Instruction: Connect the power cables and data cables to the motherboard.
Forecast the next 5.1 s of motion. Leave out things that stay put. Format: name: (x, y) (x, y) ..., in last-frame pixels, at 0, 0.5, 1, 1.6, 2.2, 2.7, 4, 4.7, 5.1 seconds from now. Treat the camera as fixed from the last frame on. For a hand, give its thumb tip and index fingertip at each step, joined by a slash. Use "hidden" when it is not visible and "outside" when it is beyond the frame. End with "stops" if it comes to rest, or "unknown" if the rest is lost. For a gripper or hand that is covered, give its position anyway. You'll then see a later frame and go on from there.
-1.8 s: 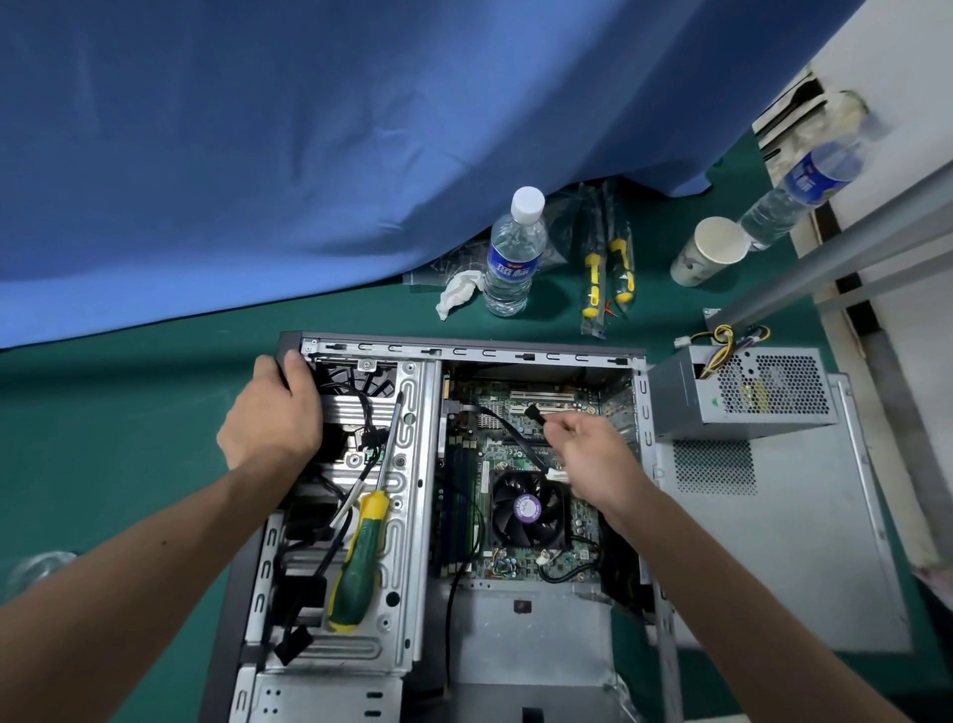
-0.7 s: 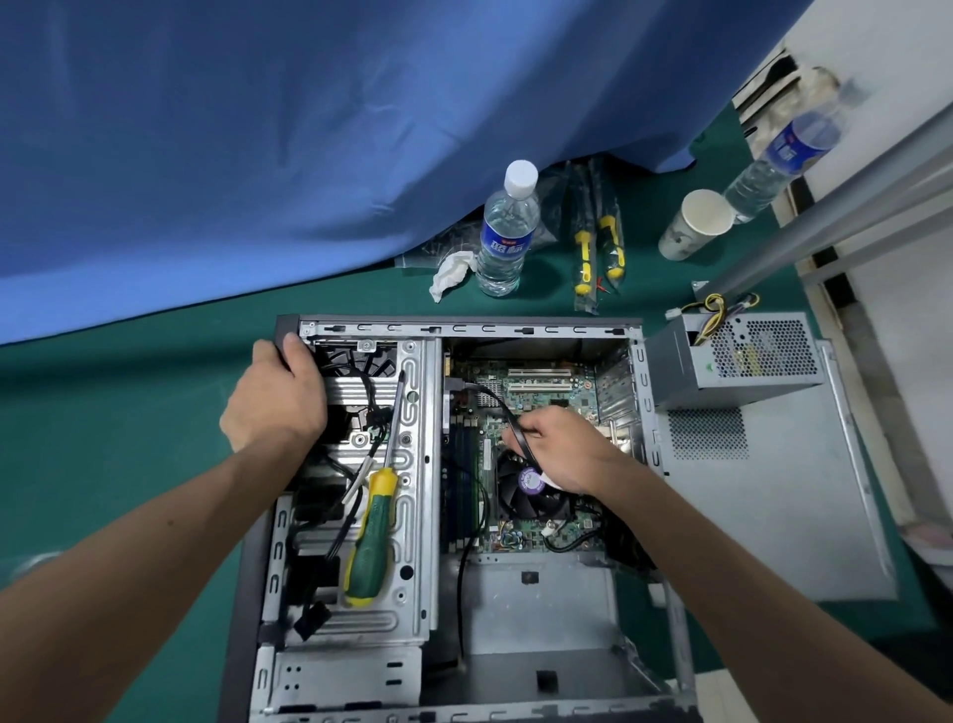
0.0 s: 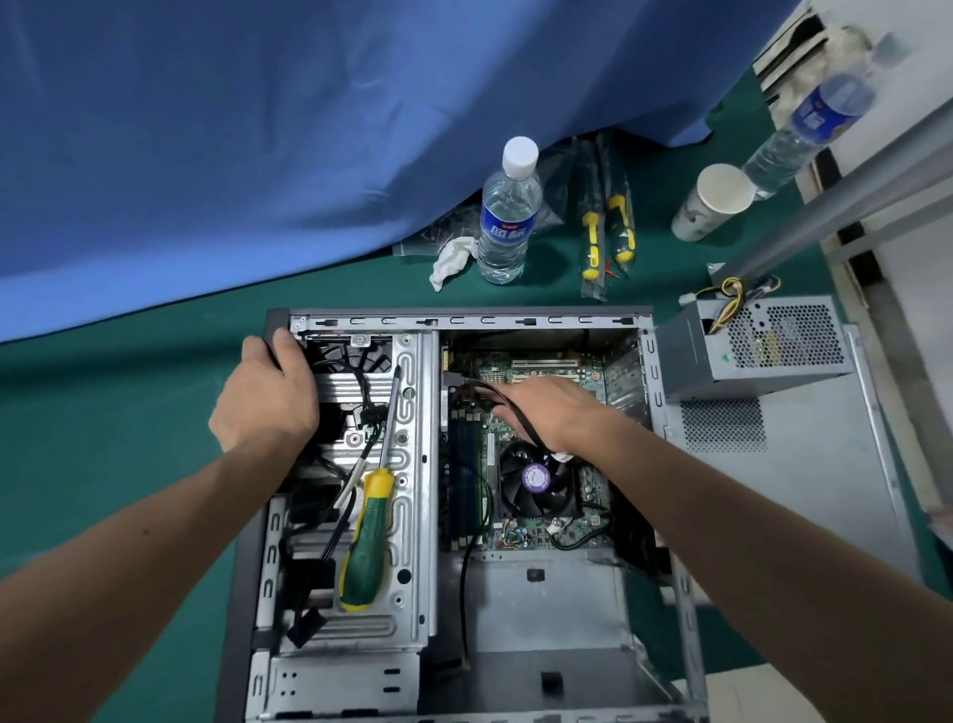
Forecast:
right hand: (507, 404)/(489, 386) (495, 393)/(501, 411) (508, 397)/(487, 386) (487, 387)/(479, 359) (484, 402)/(481, 387) (478, 398)/(481, 385) (472, 384)/(474, 384) (479, 380)/(476, 390) (479, 381)/(488, 391)

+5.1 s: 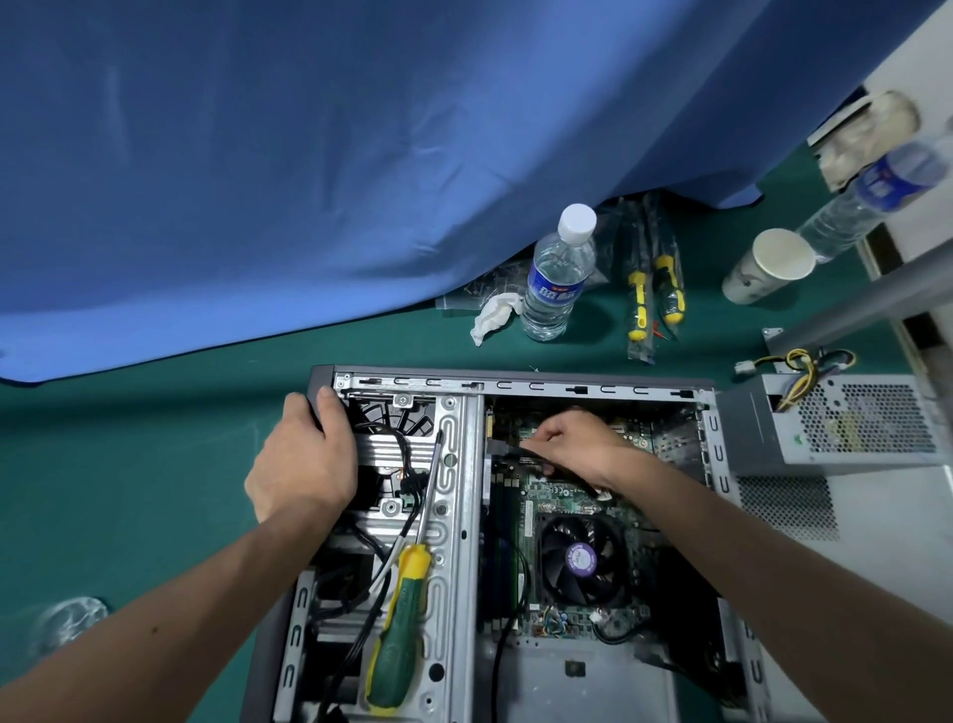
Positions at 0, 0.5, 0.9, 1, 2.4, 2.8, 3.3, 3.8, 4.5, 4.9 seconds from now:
black SATA data cable: (560, 470) (555, 467) (556, 460) (548, 460) (509, 448) (571, 461) stops
black power cable with white connector: (396, 549) (396, 549) (396, 549) (396, 549) (396, 549) (396, 549) (396, 549) (322, 559) outside outside
left hand: (316, 389)/(312, 433) (318, 386)/(315, 430) (317, 386)/(315, 431) (314, 388)/(313, 432) (315, 388)/(311, 429) (318, 384)/(315, 425) (413, 563)/(366, 578) (346, 574)/(344, 586) (631, 656)/(643, 678) (729, 648)/(724, 643)
right hand: (519, 444)/(528, 456) (513, 441)/(516, 456) (524, 406)/(514, 435) (515, 418)/(506, 447) (500, 440)/(492, 452) (663, 518)/(662, 464) (677, 596)/(705, 506) (746, 681)/(782, 576) outside outside

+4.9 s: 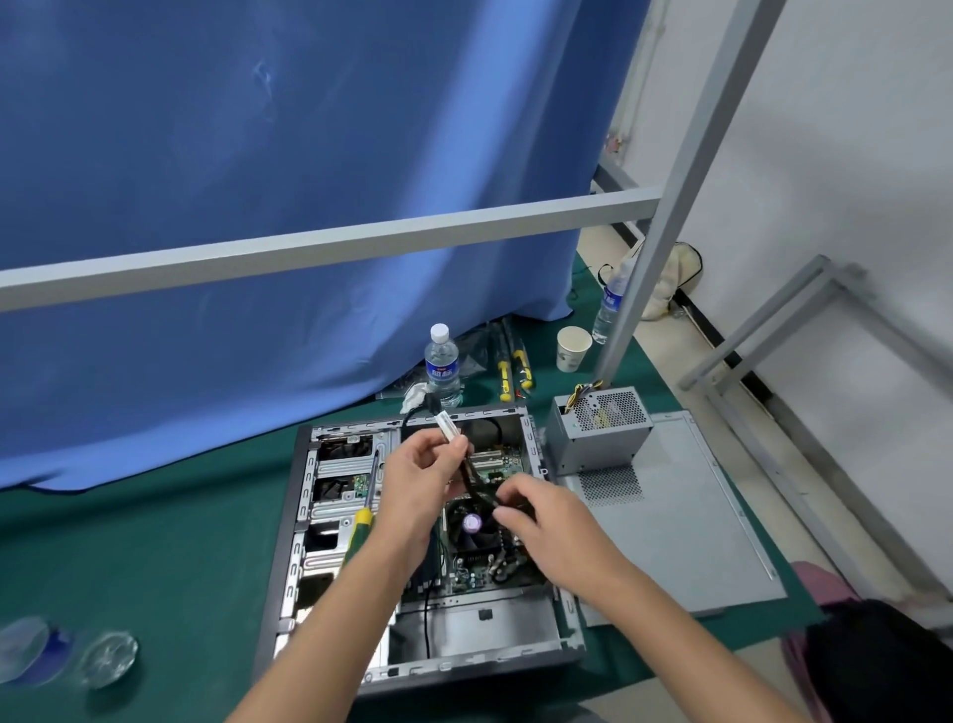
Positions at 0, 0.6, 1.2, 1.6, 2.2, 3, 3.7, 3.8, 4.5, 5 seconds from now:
black power cable with white connector: (478, 492) (497, 473) (468, 502) (460, 457) (470, 452) (514, 476) (487, 466) (502, 545) (509, 507) (509, 509)
left hand: (464, 441)/(464, 443) (432, 468)/(450, 461) (420, 471)/(431, 473) (385, 465)/(407, 460) (429, 482)/(445, 494) (475, 509)/(466, 521) (409, 503)/(419, 461) (409, 501)/(429, 472) (433, 503)/(424, 485) (438, 518)/(438, 528)
right hand: (495, 505)/(494, 500) (579, 457)/(557, 479) (527, 455)/(509, 446) (524, 459)/(512, 435) (566, 441)/(560, 440) (559, 420)/(562, 403) (546, 426)/(549, 408) (552, 423)/(551, 406) (544, 426)/(546, 417) (536, 424)/(536, 414)

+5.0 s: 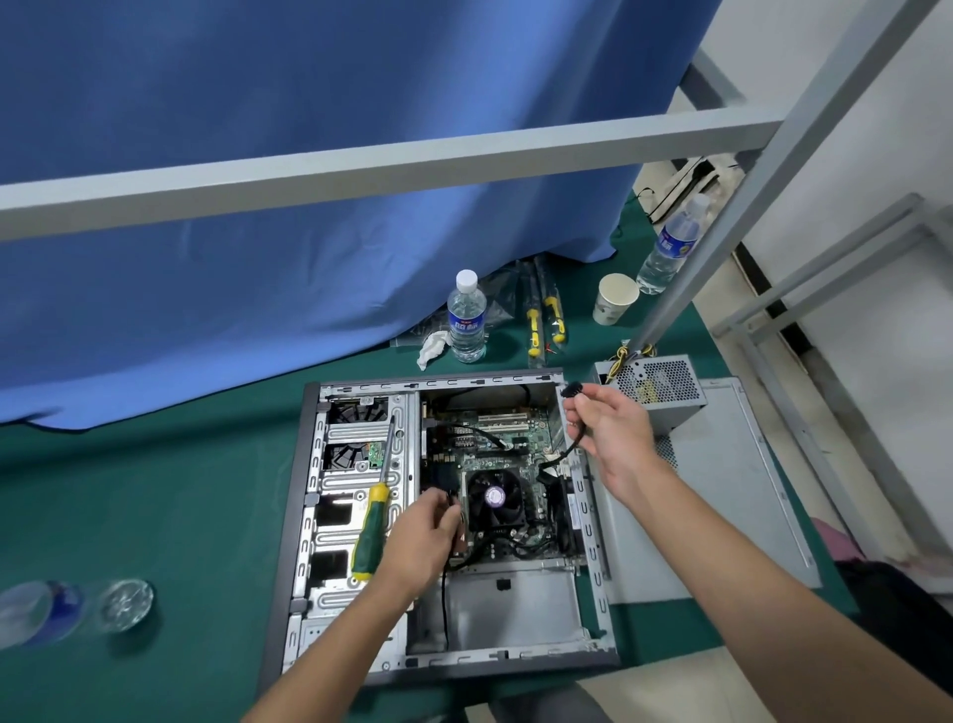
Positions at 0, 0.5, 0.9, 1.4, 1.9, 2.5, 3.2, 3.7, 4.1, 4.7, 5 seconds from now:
black power cable with white connector: (539, 502) (543, 500) (536, 479) (536, 487) (533, 486) (527, 482) (515, 512) (503, 512) (503, 510) (491, 515) (487, 515)
left hand: (458, 504)/(458, 515) (461, 489)/(450, 486) (454, 491)/(438, 485) (435, 460)/(415, 453) (436, 453)/(418, 448) (417, 446)/(410, 444) (421, 449)/(411, 448) stops
right hand: (576, 406)/(576, 392) (565, 395)/(560, 381) (540, 373)/(536, 359) (507, 403)/(506, 387) (502, 403)/(500, 390) (500, 379)/(495, 367) (449, 410)/(445, 400) (433, 410)/(430, 401) stops

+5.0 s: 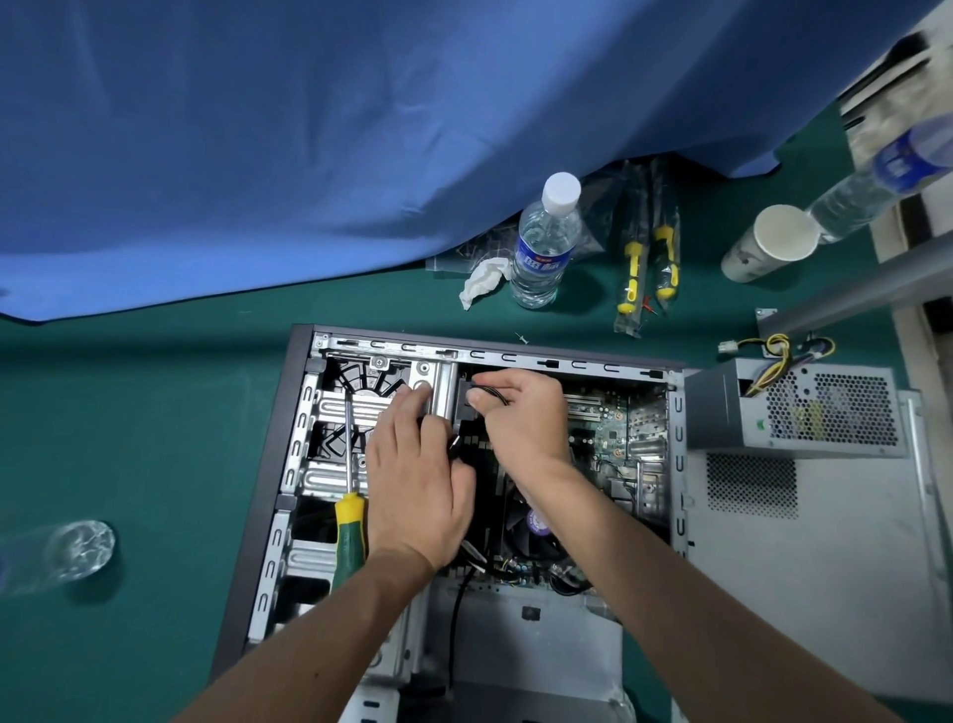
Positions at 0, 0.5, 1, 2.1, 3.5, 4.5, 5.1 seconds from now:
black power cable with white connector: (533, 571) (555, 557) (549, 563) (538, 486) (568, 529) (583, 545) (591, 515)
left hand: (452, 462)/(442, 448) (453, 461)/(444, 449) (452, 461)/(442, 447) (457, 461)/(443, 452) (485, 532)/(466, 537) (410, 563)/(394, 504) (415, 560)/(395, 499)
right hand: (471, 391)/(469, 378) (467, 393)/(469, 399) (464, 389)/(468, 408) (545, 479)/(555, 472) (472, 607)/(477, 543) (453, 589)/(454, 563) (451, 578)/(439, 556)

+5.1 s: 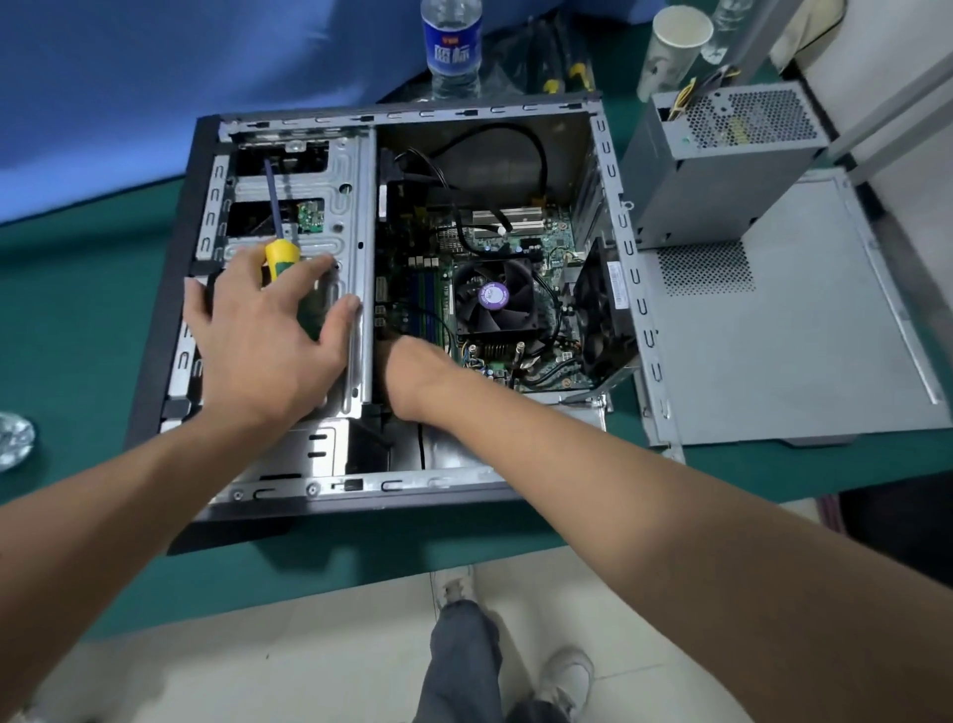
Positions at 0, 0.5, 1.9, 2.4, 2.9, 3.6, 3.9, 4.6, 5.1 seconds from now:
black power cable with white connector: (545, 289) (544, 289) (545, 287) (541, 281) (534, 274) (533, 276) (535, 276) (531, 274) (537, 279)
right hand: (410, 382)/(398, 375) (392, 385)/(375, 362) (399, 375)/(371, 325) (423, 326)/(404, 305) (419, 288)/(402, 295) (417, 289)/(407, 305) (418, 288)/(409, 307) (410, 290)/(398, 309) (382, 306)/(376, 309)

